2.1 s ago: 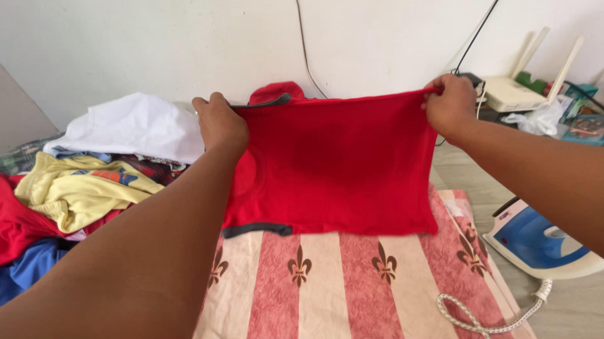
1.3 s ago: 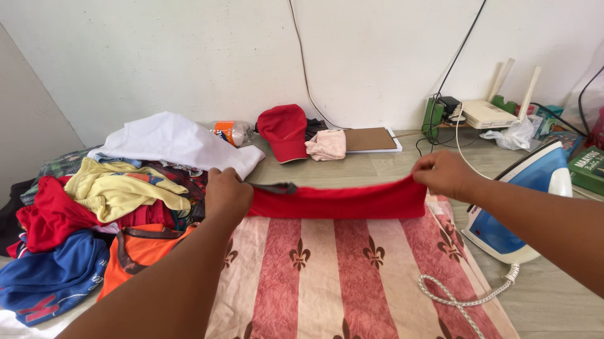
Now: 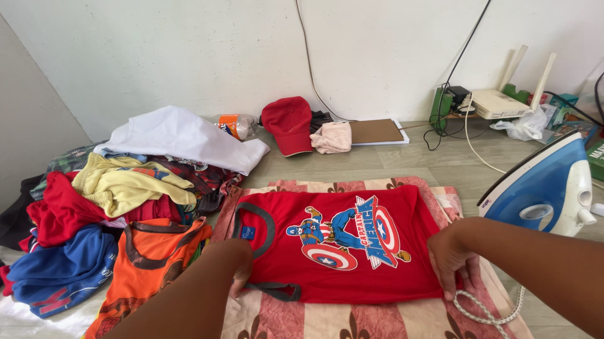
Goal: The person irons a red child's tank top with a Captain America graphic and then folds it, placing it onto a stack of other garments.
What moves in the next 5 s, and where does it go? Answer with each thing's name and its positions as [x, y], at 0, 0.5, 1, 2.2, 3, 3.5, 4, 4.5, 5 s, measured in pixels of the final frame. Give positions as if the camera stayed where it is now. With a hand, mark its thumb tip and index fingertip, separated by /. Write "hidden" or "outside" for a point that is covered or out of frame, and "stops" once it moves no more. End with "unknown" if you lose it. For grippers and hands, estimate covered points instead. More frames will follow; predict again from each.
red Captain America tank top: [338, 245] [340, 249] [334, 245] [344, 250] [346, 246] [345, 235] [345, 231] [342, 232] [335, 225]
left hand: [228, 299]/[221, 286] [259, 258]/[258, 256] [321, 232]/[303, 211] [283, 188]/[281, 191] [289, 201]/[288, 198] [293, 183]/[292, 178] [300, 183]/[293, 174] [317, 201]/[309, 188] [349, 212]/[334, 195]
right hand: [454, 298]/[450, 292] [405, 227]/[416, 232] [374, 229]/[390, 210] [379, 185]/[378, 183] [399, 200]/[406, 196] [391, 194]/[390, 184] [397, 192]/[400, 181] [407, 175]/[412, 179] [349, 209]/[353, 192]

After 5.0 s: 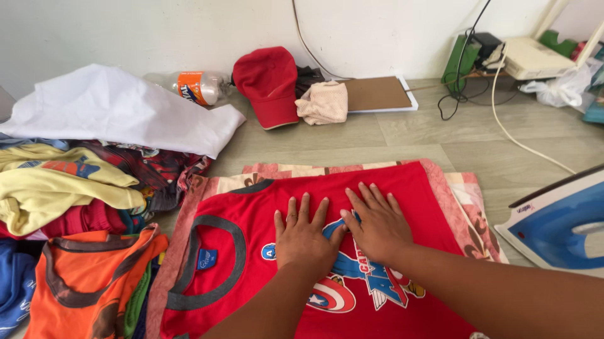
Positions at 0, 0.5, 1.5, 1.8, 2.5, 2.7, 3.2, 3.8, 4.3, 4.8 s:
red Captain America tank top: [326, 250] [327, 265] [337, 320] stops
blue and white iron: [564, 224] [564, 224] [564, 224] [564, 224] [564, 224] [595, 200] [554, 195] [452, 279] [416, 325] [391, 314]
left hand: [345, 225]/[324, 197] [257, 227]/[230, 206] [332, 201]/[302, 165] [354, 208]/[325, 170] [376, 216]/[349, 178] [366, 220]/[340, 182] [330, 228]/[303, 195] [295, 249]/[270, 220] [251, 271]/[224, 244] [247, 281]/[232, 253]
right hand: [344, 216]/[350, 189] [395, 224]/[411, 193] [427, 196]/[454, 159] [476, 198]/[524, 152] [565, 209]/outside [577, 210]/outside [547, 181]/[574, 187] [434, 286]/[436, 244] [375, 331]/[384, 293] [347, 329]/[370, 294]

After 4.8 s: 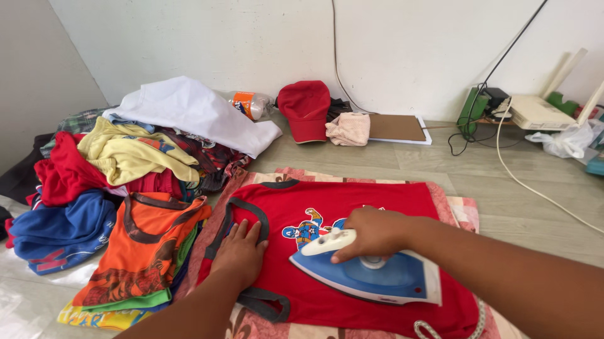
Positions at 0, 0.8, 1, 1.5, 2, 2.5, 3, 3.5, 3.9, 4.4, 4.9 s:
red Captain America tank top: [335, 250] [349, 259] [343, 264] [331, 265] [326, 257] [327, 252] [327, 252] [327, 252] [329, 248] [336, 242] [330, 246]
blue and white iron: [370, 266] [379, 280] [368, 285] [287, 292] [299, 285] [365, 283] [357, 284] [306, 275] [357, 255] [376, 240] [336, 220]
left hand: [266, 241]/[257, 221] [221, 250]/[219, 236] [218, 247]/[218, 241] [232, 237]/[230, 239] [235, 228]/[228, 222] [272, 239]/[254, 233] [245, 236]/[238, 233] [229, 252]/[235, 243] [269, 219]/[262, 217] [267, 213]/[260, 212] [253, 193]/[238, 187]
right hand: [336, 262]/[357, 250] [340, 269]/[358, 261] [335, 274]/[354, 264] [258, 284]/[281, 271] [273, 276]/[293, 266] [338, 271]/[357, 261] [326, 272]/[346, 264] [277, 264]/[298, 245] [331, 242]/[347, 229] [354, 228]/[377, 222] [317, 214]/[335, 212]

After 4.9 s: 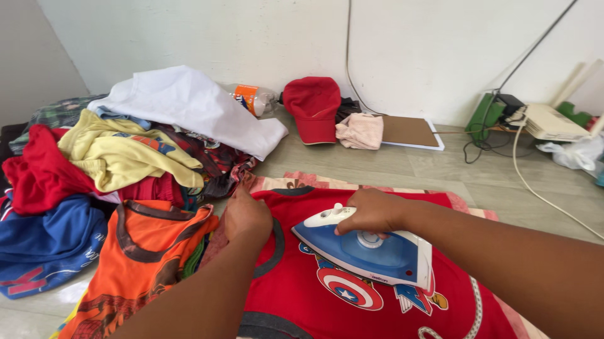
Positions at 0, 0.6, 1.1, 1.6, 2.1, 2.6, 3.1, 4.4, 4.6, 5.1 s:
red Captain America tank top: [354, 273] [356, 266] [360, 265] [361, 260] [354, 259] stops
blue and white iron: [368, 247] [329, 232] [349, 232] [412, 225] [392, 220] [323, 211] [314, 210] [444, 225] [448, 236] [435, 263]
left hand: [261, 201]/[243, 193] [248, 199]/[238, 198] [263, 199]/[249, 200] [264, 193]/[246, 192] [253, 187]/[245, 185] [245, 188]/[241, 181] [259, 193]/[254, 176] [310, 240]/[301, 217] [318, 248]/[298, 222] [313, 253]/[293, 223]
right hand: [337, 233]/[355, 229] [296, 219]/[316, 214] [316, 219]/[334, 202] [381, 200]/[403, 190] [364, 212]/[378, 190] [290, 203]/[304, 183] [279, 201]/[291, 177] [415, 212]/[429, 198] [419, 226]/[427, 214] [405, 254]/[413, 236]

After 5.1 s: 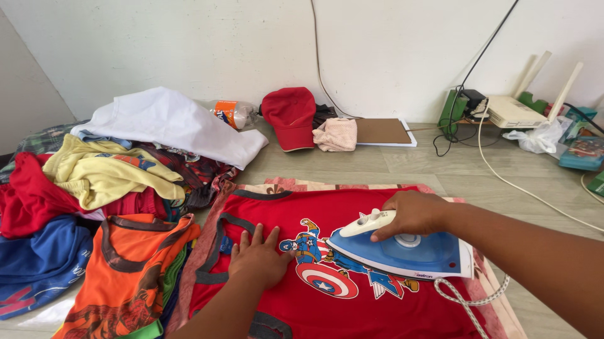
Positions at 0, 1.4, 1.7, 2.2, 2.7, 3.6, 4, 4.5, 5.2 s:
blue and white iron: [404, 248] [405, 216] [377, 209] [318, 206] [301, 212] [407, 229] [403, 252] [390, 271] [287, 311]
left hand: [293, 251]/[275, 226] [290, 225]/[275, 206] [287, 215]/[273, 199] [249, 209]/[245, 193] [236, 207]/[236, 199] [275, 250]/[261, 236] [267, 258]/[254, 252] [256, 261]/[237, 271] [241, 241]/[227, 243]
right hand: [375, 242]/[385, 226] [376, 205]/[395, 186] [348, 202]/[365, 189] [290, 204]/[308, 190] [270, 207]/[282, 191] [373, 211]/[397, 204] [372, 243]/[386, 227] [360, 269]/[370, 246] [250, 314]/[274, 287]

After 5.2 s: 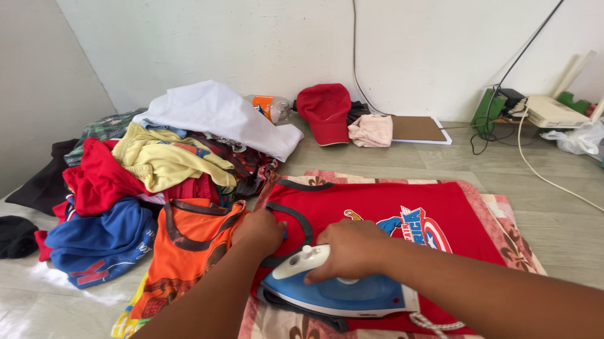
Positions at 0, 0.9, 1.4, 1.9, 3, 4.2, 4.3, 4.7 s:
blue and white iron: [342, 286] [436, 273] [486, 279] [451, 285] [503, 266] [420, 218] [420, 217] [447, 208]
left hand: [285, 225]/[270, 226] [310, 227]/[290, 227] [310, 241]/[293, 235] [312, 245]/[297, 235] [326, 238]/[318, 220] [334, 226]/[320, 207] [335, 226]/[320, 206] unknown
right hand: [310, 286]/[325, 265] [408, 267]/[419, 247] [453, 268]/[467, 253] [423, 281]/[431, 259] [464, 235]/[487, 228] [390, 210]/[403, 194] [392, 209]/[404, 194] [415, 189]/[436, 181]

